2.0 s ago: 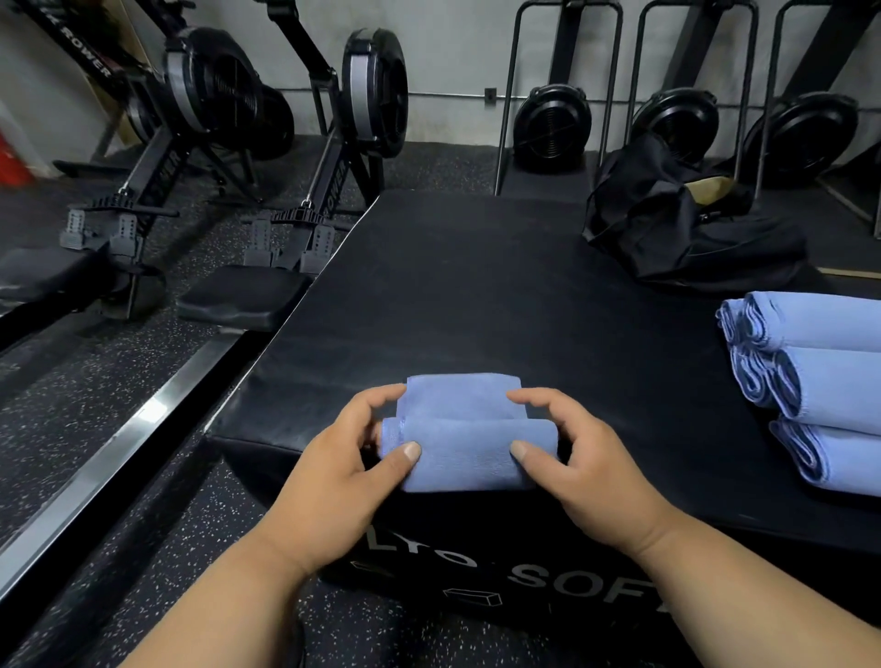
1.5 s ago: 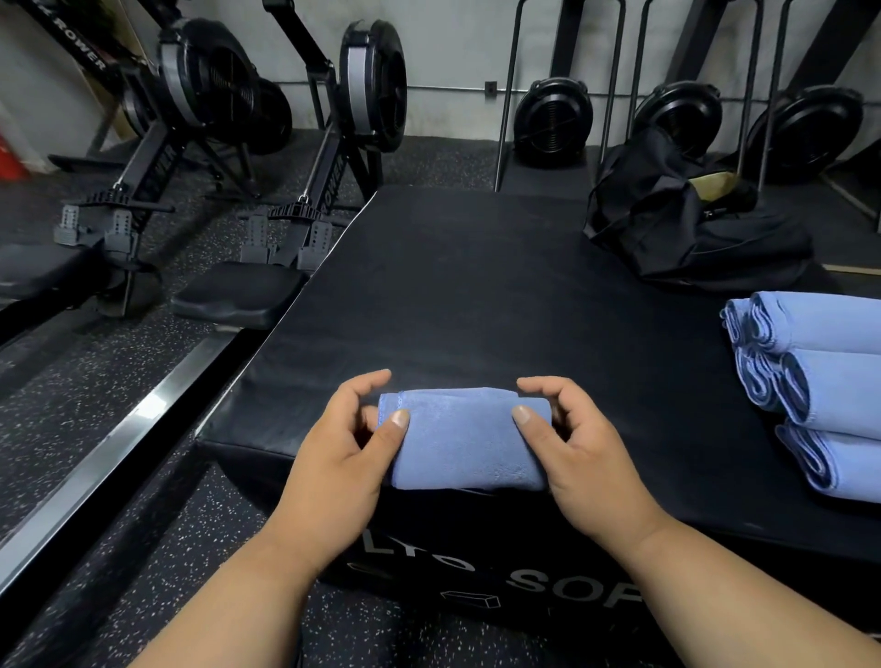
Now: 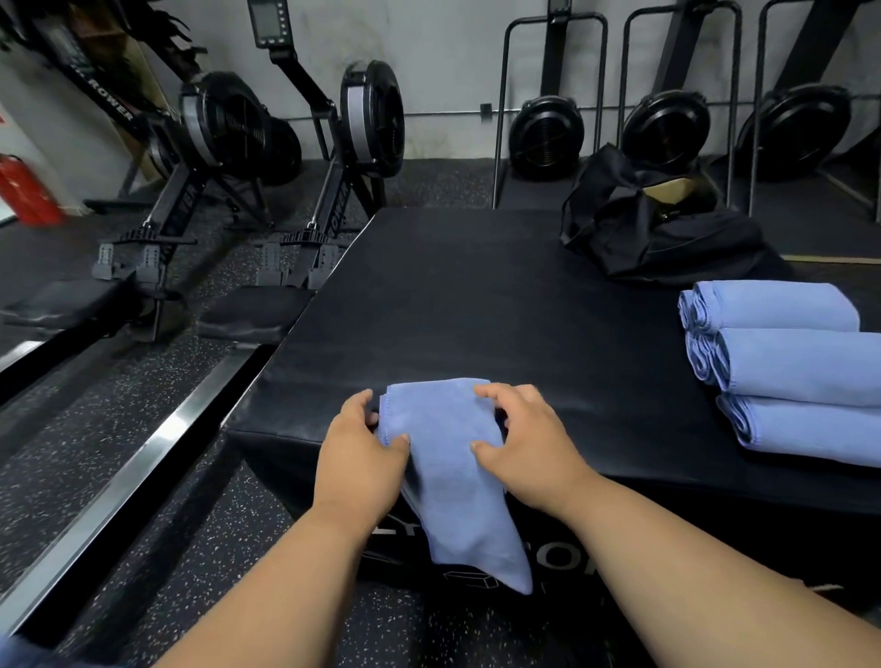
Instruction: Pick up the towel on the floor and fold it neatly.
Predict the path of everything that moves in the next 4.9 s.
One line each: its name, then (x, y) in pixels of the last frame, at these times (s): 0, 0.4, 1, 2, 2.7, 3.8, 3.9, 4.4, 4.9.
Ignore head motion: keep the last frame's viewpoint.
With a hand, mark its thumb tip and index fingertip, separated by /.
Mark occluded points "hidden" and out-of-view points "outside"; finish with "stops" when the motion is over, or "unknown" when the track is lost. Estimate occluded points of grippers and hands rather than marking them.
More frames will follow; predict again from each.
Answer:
light blue towel: (452, 471) (450, 421) (438, 389) (438, 390) (439, 390) (429, 375) stops
left hand: (401, 434)/(368, 387) (398, 363)/(379, 327) (406, 438)/(409, 370) (405, 466)/(418, 404) (414, 472)/(403, 390) (384, 402)/(372, 366) (384, 403)/(375, 368) (397, 416)/(376, 360) (386, 418)/(395, 401)
right hand: (478, 443)/(473, 390) (489, 371)/(474, 331) (492, 417)/(471, 382) (503, 454)/(479, 405) (504, 447)/(487, 386) (482, 387)/(479, 342) (483, 384)/(479, 342) (486, 392)/(476, 356) (480, 414)/(447, 393)

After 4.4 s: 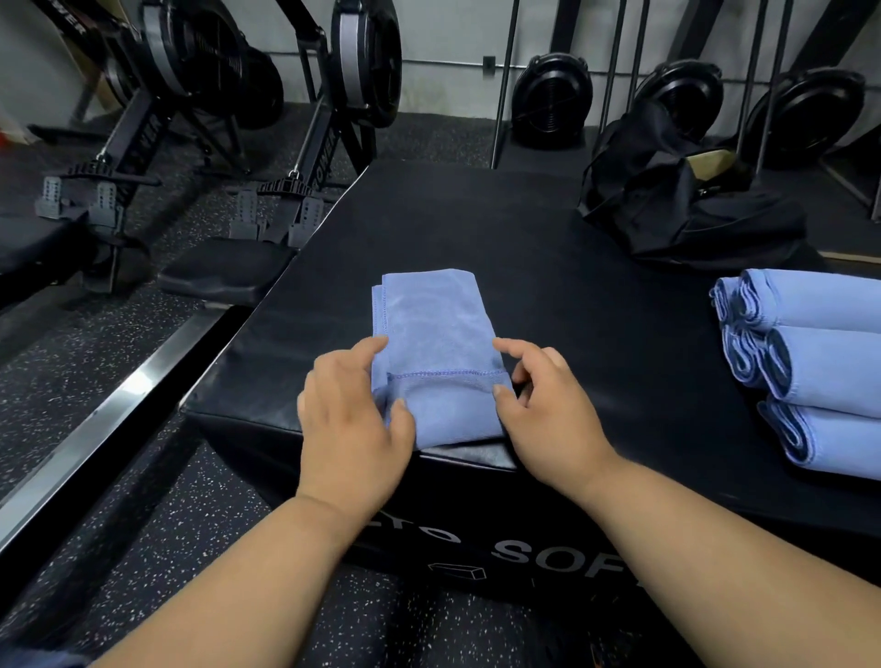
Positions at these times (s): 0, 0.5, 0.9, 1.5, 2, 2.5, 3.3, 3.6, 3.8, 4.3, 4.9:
light blue towel: (436, 358) (435, 358) (431, 360) (446, 388) (445, 374) (448, 383) (447, 386) (449, 384) (451, 385) (458, 408) (459, 405)
left hand: (397, 408)/(376, 339) (384, 408)/(398, 390) (414, 435)/(413, 375) (398, 425)/(399, 378) (397, 384)/(360, 340) (407, 385)/(389, 342) (398, 417)/(405, 389) (414, 440)/(406, 361) (415, 466)/(411, 363) (399, 411)/(393, 363) (419, 376)/(380, 341)
right hand: (503, 383)/(494, 340) (497, 410)/(458, 384) (489, 426)/(461, 378) (504, 409)/(498, 346) (494, 365)/(499, 347) (503, 378)/(513, 345) (500, 424)/(470, 383) (516, 431)/(479, 374) (538, 436)/(482, 372) (514, 438)/(493, 346) (506, 393)/(514, 343)

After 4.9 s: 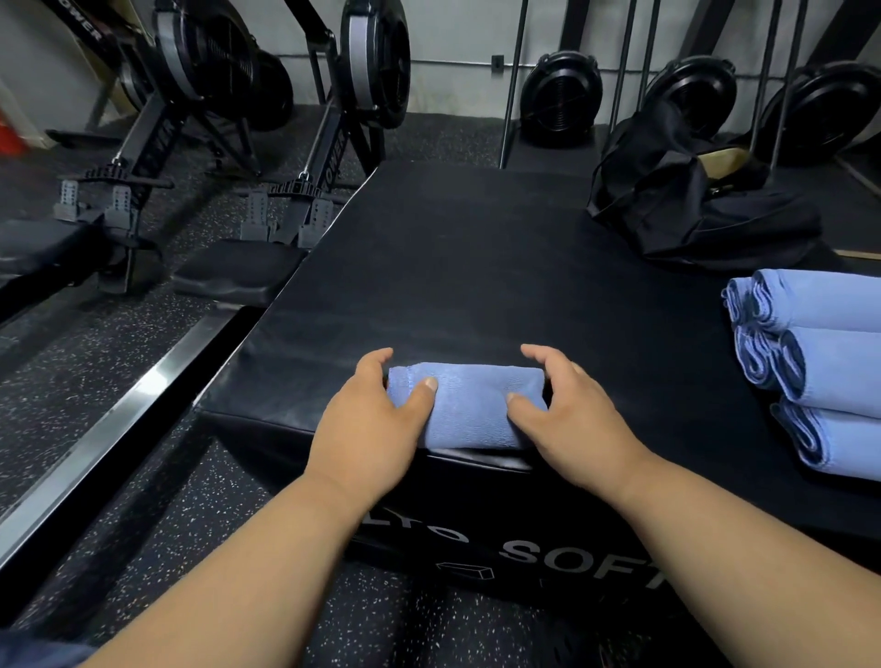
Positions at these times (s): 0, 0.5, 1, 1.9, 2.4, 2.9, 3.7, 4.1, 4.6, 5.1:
light blue towel: (467, 405) (557, 383) (701, 311) (860, 306) outside stops
left hand: (427, 376)/(388, 342) (525, 361)/(484, 325) (688, 296)/(667, 287) (829, 257)/(797, 279) (552, 362)/(524, 355) outside outside outside outside outside
right hand: (513, 394)/(521, 343) (636, 373)/(650, 324) (833, 295)/(865, 244) outside (661, 398)/(639, 366) (48, 666)/outside outside outside outside (44, 573)/(8, 575)

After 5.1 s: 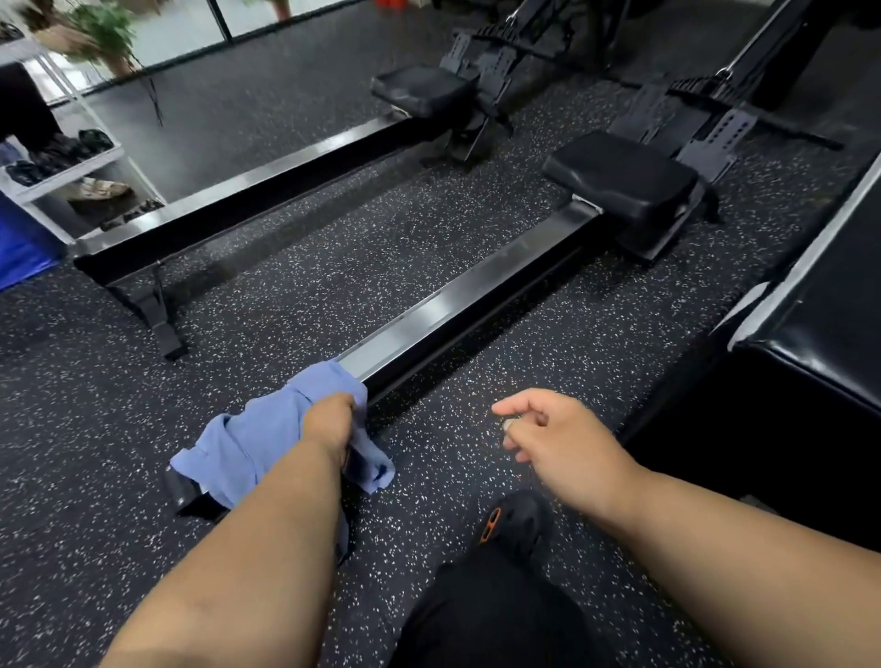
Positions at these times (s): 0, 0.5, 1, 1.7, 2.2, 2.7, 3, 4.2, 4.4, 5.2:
light blue towel: (344, 413) (531, 388) hidden hidden hidden hidden hidden hidden hidden hidden
left hand: (351, 402)/(357, 407) (506, 383)/(535, 323) unknown
right hand: (518, 426)/(493, 409) (686, 450)/(656, 403) unknown

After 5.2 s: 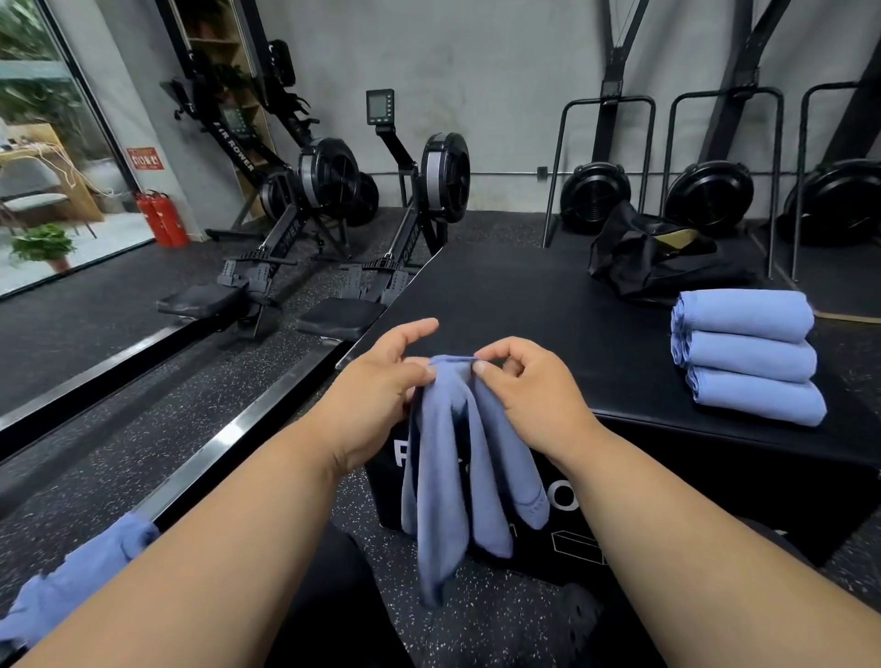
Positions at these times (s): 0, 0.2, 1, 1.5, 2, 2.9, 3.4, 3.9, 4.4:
light blue towel: (461, 461) (456, 476) (430, 445) (420, 437) (421, 435) (448, 458) (449, 440) (495, 351) (483, 338)
left hand: (434, 375)/(440, 326) (403, 341)/(405, 302) (381, 326)/(382, 295) (374, 327)/(380, 296) (358, 333)/(361, 303) (341, 379)/(350, 356) (351, 380)/(367, 349) (390, 255)/(399, 230) (439, 272)/(407, 263)
right hand: (482, 360)/(477, 359) (489, 359)/(483, 351) (451, 416)/(481, 381) (453, 415)/(483, 402) (489, 381)/(511, 357) (542, 376)/(543, 328) (558, 405)/(549, 363) (604, 268)/(588, 231) (534, 277)/(534, 250)

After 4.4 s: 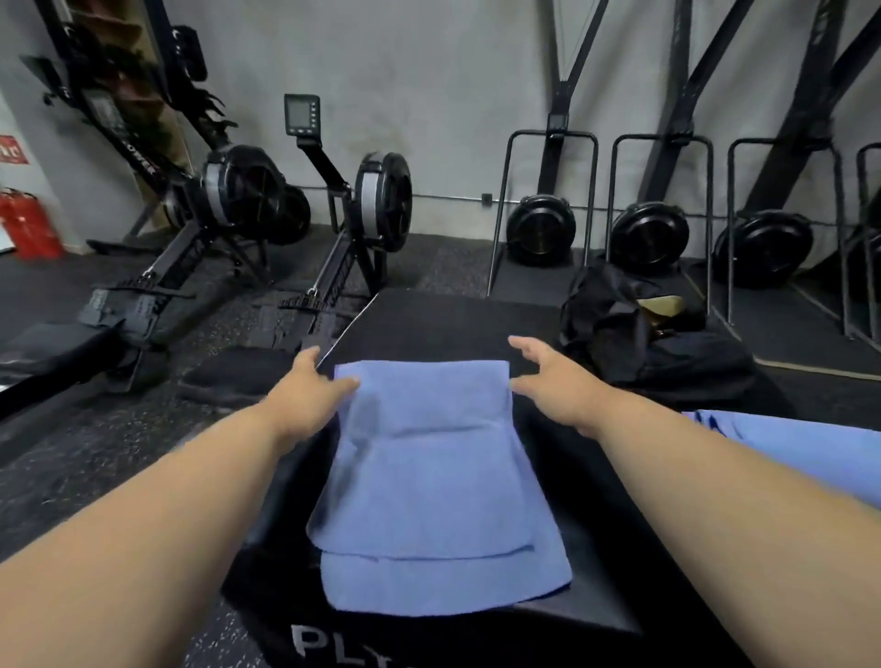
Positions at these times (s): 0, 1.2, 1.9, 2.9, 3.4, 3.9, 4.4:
light blue towel: (434, 479) (461, 532) (463, 535) (473, 558) (468, 546) (470, 540) (473, 560)
left hand: (365, 376)/(317, 349) (382, 651)/(384, 590) (391, 628)/(375, 616) (399, 652)/(413, 655) (408, 646)/(425, 648) (419, 624)/(434, 628) (378, 628)/(409, 630)
right hand: (509, 383)/(507, 337) (599, 561)/(567, 526) (613, 593)/(576, 561) (618, 582)/(611, 585) (616, 581)/(609, 585) (620, 598)/(609, 599) (622, 587)/(615, 594)

